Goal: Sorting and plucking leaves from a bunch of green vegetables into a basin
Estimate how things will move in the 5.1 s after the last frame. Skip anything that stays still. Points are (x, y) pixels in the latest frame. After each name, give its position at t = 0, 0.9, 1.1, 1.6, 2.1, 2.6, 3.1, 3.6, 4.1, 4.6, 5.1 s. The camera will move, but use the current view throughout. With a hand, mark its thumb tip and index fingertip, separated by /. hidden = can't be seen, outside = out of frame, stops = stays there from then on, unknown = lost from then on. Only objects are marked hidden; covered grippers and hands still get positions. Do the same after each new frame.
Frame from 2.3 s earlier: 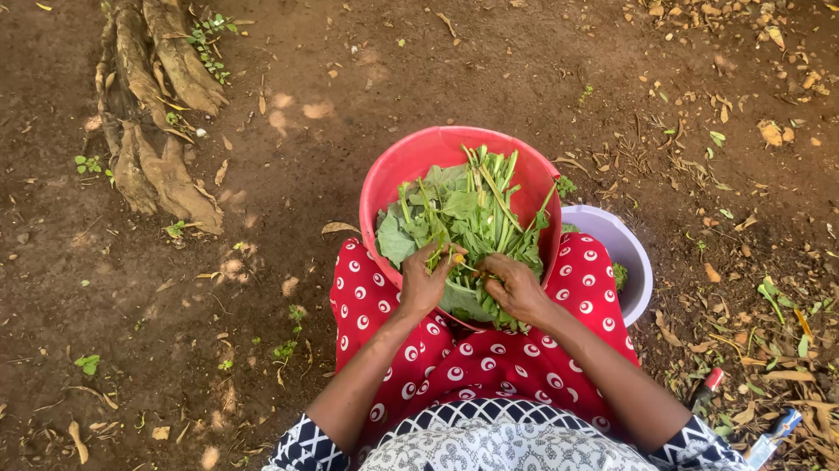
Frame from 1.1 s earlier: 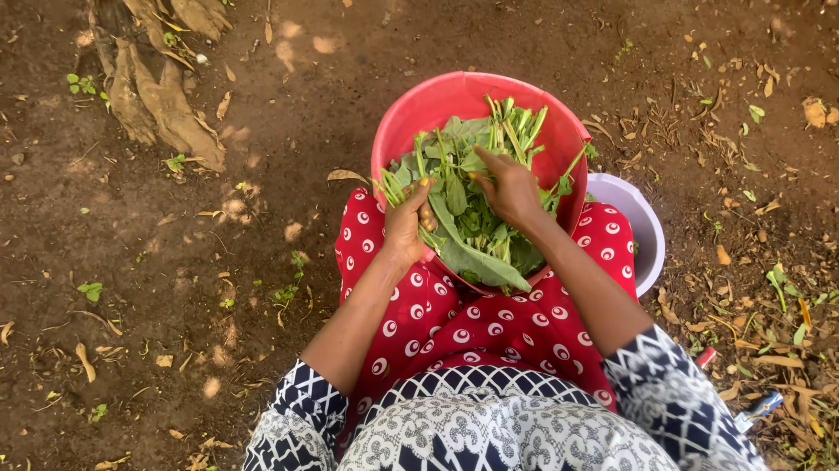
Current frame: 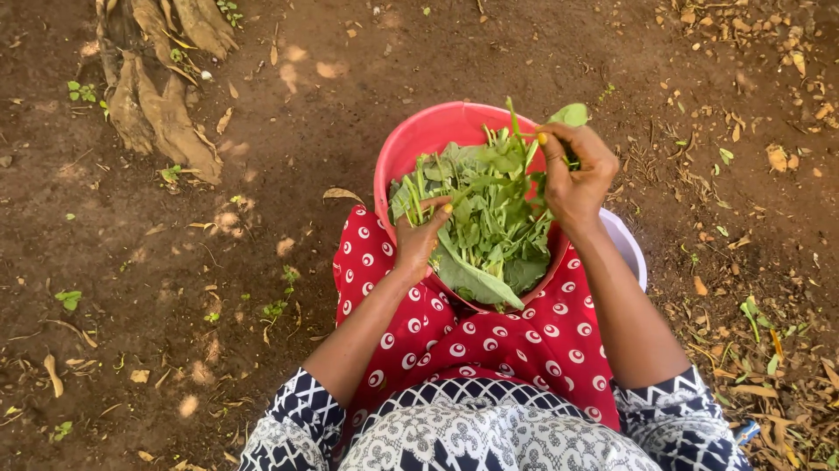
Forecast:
bunch of leafy green stems: (423, 217) (456, 232) (461, 231) (462, 239) (468, 242) (468, 244) (459, 234) (459, 239) (440, 223) stops
left hand: (446, 209)/(443, 202) (479, 230)/(479, 222) (478, 234)/(473, 227) (487, 239)/(475, 232) (488, 240)/(479, 237) (489, 244)/(482, 241) (471, 230)/(465, 226) (476, 240)/(465, 231) (457, 218)/(451, 220) stops
right hand: (546, 126)/(540, 128) (495, 243)/(492, 240) (497, 251)/(493, 247) (485, 255)/(488, 243) (490, 255)/(492, 250) (499, 250)/(488, 251) (481, 252)/(478, 243) (484, 254)/(486, 249) (488, 259)/(484, 253) (494, 257)/(482, 256) (479, 269)/(478, 264)

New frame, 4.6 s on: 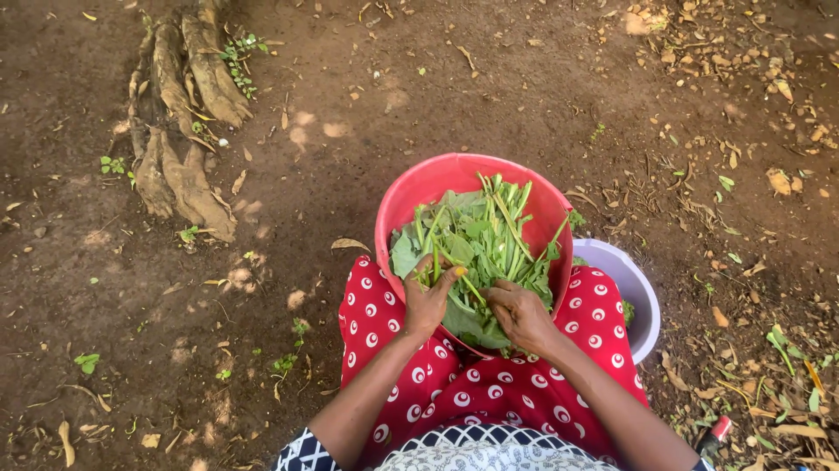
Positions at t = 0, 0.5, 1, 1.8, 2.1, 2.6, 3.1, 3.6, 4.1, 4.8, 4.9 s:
bunch of leafy green stems: (443, 272) (443, 273) (436, 267) (420, 260) (424, 262) (426, 258) (426, 259) (423, 262) stops
left hand: (465, 268)/(457, 268) (459, 268)/(452, 269) (453, 263)/(449, 266) (432, 249)/(428, 254) (434, 251)/(432, 254) (436, 250)/(435, 252) (436, 252)/(437, 252) (435, 253)/(437, 245) (436, 254)/(427, 247) (420, 250)/(432, 253) (419, 249)/(431, 252)
right hand: (493, 301)/(482, 301) (479, 315)/(478, 309) (493, 304)/(487, 303) (542, 257)/(530, 255) (552, 250)/(538, 250) (542, 260)/(545, 259) (538, 269)/(546, 260) (538, 268)/(542, 257) (537, 268)/(539, 259) (487, 287)/(491, 258) (484, 291)/(483, 275)

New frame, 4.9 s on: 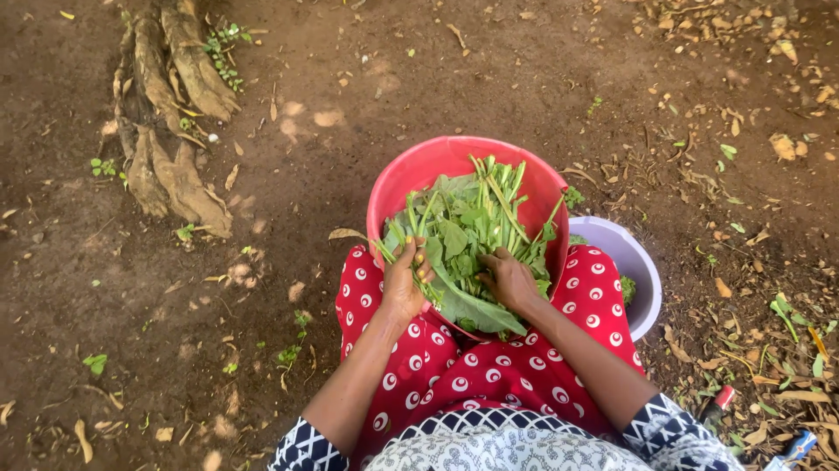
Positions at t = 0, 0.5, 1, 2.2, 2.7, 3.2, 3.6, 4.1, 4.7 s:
bunch of leafy green stems: (409, 254) (407, 256) (435, 260) (430, 265) (438, 262) (438, 266) (439, 267) (430, 258) (426, 260)
left hand: (410, 238)/(422, 241) (411, 241)/(422, 237) (461, 260)/(460, 249) (456, 259)/(455, 247) (460, 256)/(461, 246) (465, 266)/(462, 255) (468, 268)/(465, 255) (454, 260)/(452, 246) (445, 262)/(448, 249)
right hand: (479, 276)/(478, 260) (468, 253)/(479, 237) (498, 251)/(498, 246) (494, 258)/(490, 254) (487, 259)/(485, 252) (493, 251)/(499, 237) (487, 268)/(488, 256) (506, 240)/(503, 242) (531, 238)/(528, 245)

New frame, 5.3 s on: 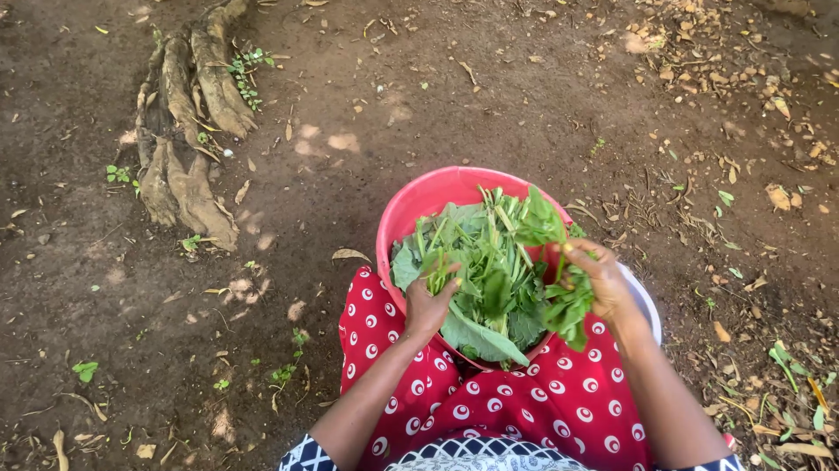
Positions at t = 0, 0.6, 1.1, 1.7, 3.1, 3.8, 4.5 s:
bunch of leafy green stems: (439, 277) (458, 292) (456, 296) (456, 293) (451, 287) (469, 309) (441, 284)
left hand: (456, 281)/(454, 260) (482, 291)/(475, 285) (475, 291)/(487, 288) (464, 294)/(459, 288) (476, 290)/(477, 275) (482, 312)/(480, 309) (466, 292)/(461, 289)
right hand: (567, 248)/(561, 248) (493, 294)/(493, 271) (505, 299)/(505, 294) (484, 320)/(486, 315) (500, 301)/(498, 290) (482, 324)/(486, 321) (511, 298)/(500, 291)

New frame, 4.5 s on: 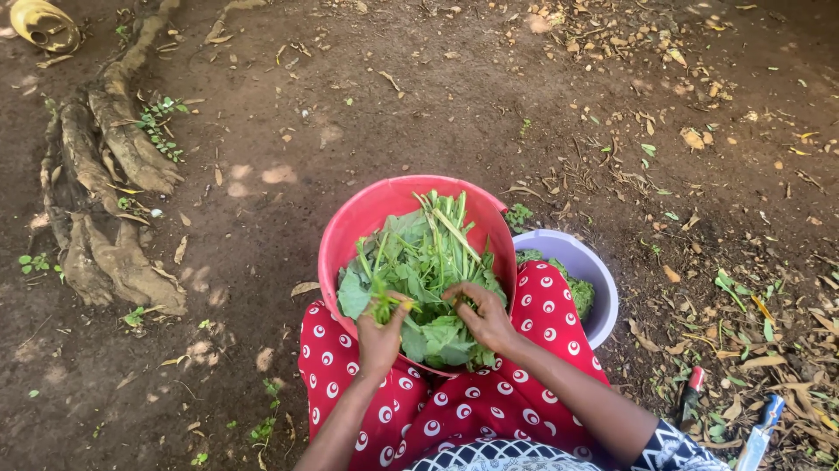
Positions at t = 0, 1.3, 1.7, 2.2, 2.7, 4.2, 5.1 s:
bunch of leafy green stems: (384, 305) (401, 308) (407, 312) (428, 323) (401, 308) (344, 307) (369, 304)
left hand: (411, 307)/(406, 305) (423, 310)/(417, 307) (429, 312)/(424, 312) (451, 328)/(444, 333) (415, 307)/(416, 312) (335, 286)/(356, 313) (387, 294)/(397, 298)
right hand: (456, 302)/(444, 297) (428, 331)/(427, 313) (432, 327)/(432, 324) (440, 318)/(435, 313) (440, 314)/(433, 312) (449, 266)/(453, 265) (434, 264)/(430, 259)

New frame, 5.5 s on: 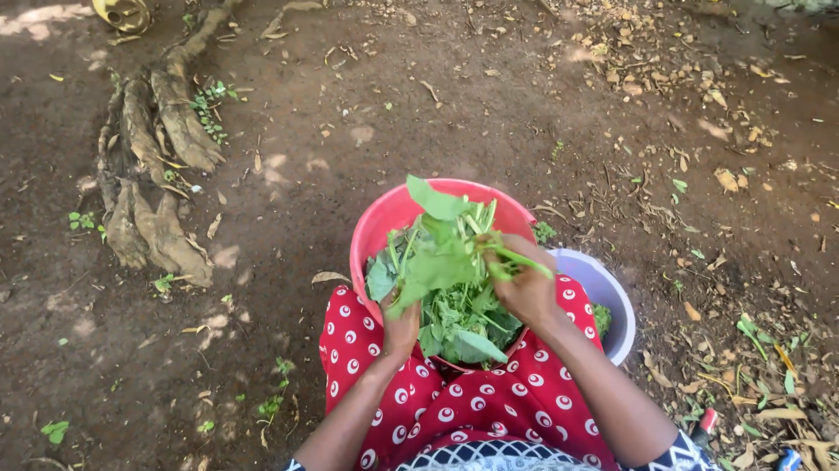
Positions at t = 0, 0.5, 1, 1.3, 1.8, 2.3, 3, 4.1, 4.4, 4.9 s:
bunch of leafy green stems: (400, 296) (339, 312) (417, 307) (426, 303) (410, 298) (407, 295) (426, 306) (412, 295) (397, 294) (368, 288)
left hand: (419, 291)/(418, 290) (354, 285)/(332, 279) (440, 300)/(431, 294) (447, 301)/(441, 296) (429, 290)/(425, 289) (424, 297)/(413, 302) (446, 311)/(444, 300) (431, 303)/(430, 295) (422, 289)/(419, 284) (384, 269)/(379, 267)
right hand: (480, 248)/(477, 242) (504, 254)/(509, 255) (449, 310)/(449, 308) (452, 303)/(450, 294) (457, 305)/(457, 306) (459, 298)/(453, 289) (450, 309)/(447, 293) (477, 296)/(472, 309) (462, 295)/(453, 290) (462, 291)/(461, 282)

